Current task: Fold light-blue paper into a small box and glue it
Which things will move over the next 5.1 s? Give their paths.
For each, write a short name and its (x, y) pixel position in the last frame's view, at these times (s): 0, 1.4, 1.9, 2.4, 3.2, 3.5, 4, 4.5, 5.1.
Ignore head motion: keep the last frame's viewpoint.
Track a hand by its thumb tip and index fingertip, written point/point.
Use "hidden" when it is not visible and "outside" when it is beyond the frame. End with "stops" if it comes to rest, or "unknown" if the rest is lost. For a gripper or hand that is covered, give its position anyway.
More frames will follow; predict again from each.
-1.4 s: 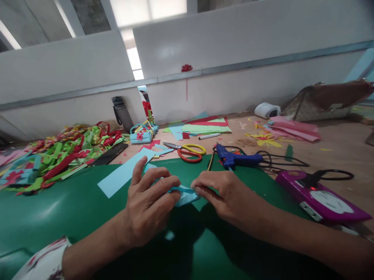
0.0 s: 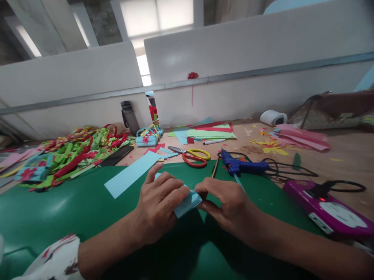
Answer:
folded light-blue paper: (185, 200) (188, 203) (188, 198) (174, 191) (171, 188) (179, 188) (183, 189) (182, 181) (178, 180)
left hand: (184, 194)/(190, 195) (184, 200)/(191, 204) (180, 206)/(183, 212) (184, 214)/(189, 214) (189, 223)/(190, 226) (185, 213)/(189, 213) (184, 204)/(188, 189) (183, 197)/(188, 190) (183, 198)/(189, 177)
right hand: (199, 198)/(197, 201) (206, 203)/(201, 211) (197, 198)/(199, 198) (197, 204)/(194, 205) (197, 211)/(201, 218) (200, 207)/(202, 214) (202, 200)/(205, 207) (202, 200)/(201, 207) (199, 203)/(197, 209)

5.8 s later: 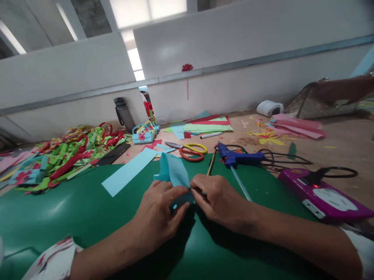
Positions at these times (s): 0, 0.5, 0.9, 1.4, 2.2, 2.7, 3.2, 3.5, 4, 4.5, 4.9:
folded light-blue paper: (175, 177) (173, 180) (175, 175) (176, 176) (175, 173) (176, 173) (175, 173) (177, 172) (178, 170) (175, 168) (176, 167)
left hand: (185, 203)/(189, 196) (176, 202)/(183, 201) (177, 193)/(178, 193) (175, 191)/(177, 192) (177, 191)/(177, 188) (179, 190)/(178, 195) (179, 188)/(174, 197) (179, 188)/(174, 195) stops
right hand: (194, 190)/(194, 196) (194, 192)/(194, 202) (194, 193)/(187, 199) (193, 191)/(183, 192) (191, 192)/(179, 189) (195, 188)/(182, 185) (193, 193)/(177, 191) (192, 191)/(179, 187) (191, 184)/(191, 181) (190, 186)/(184, 191) (189, 191)/(181, 194)

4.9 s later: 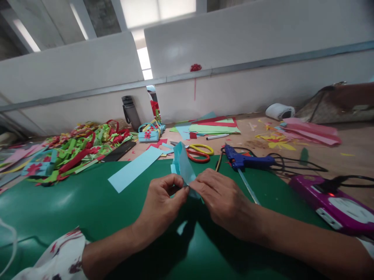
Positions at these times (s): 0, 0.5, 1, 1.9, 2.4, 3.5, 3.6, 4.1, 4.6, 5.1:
folded light-blue paper: (184, 167) (185, 167) (185, 168) (186, 166) (185, 166) (189, 174) (189, 173) (189, 173) (189, 177) (191, 174)
left hand: (190, 189)/(184, 196) (188, 189)/(185, 195) (182, 186)/(182, 187) (184, 184)/(186, 191) (185, 183)/(186, 190) (192, 183)/(194, 191) (190, 182)/(191, 192) (192, 183)/(196, 191) (185, 178)/(189, 189) (188, 186)/(194, 195)
right hand: (198, 192)/(189, 194) (201, 194)/(189, 191) (201, 193)/(189, 194) (202, 189)/(189, 189) (197, 189)/(195, 193) (203, 186)/(202, 194) (204, 184)/(203, 192) (206, 184)/(201, 192) (201, 180)/(199, 186) (207, 186)/(207, 195)

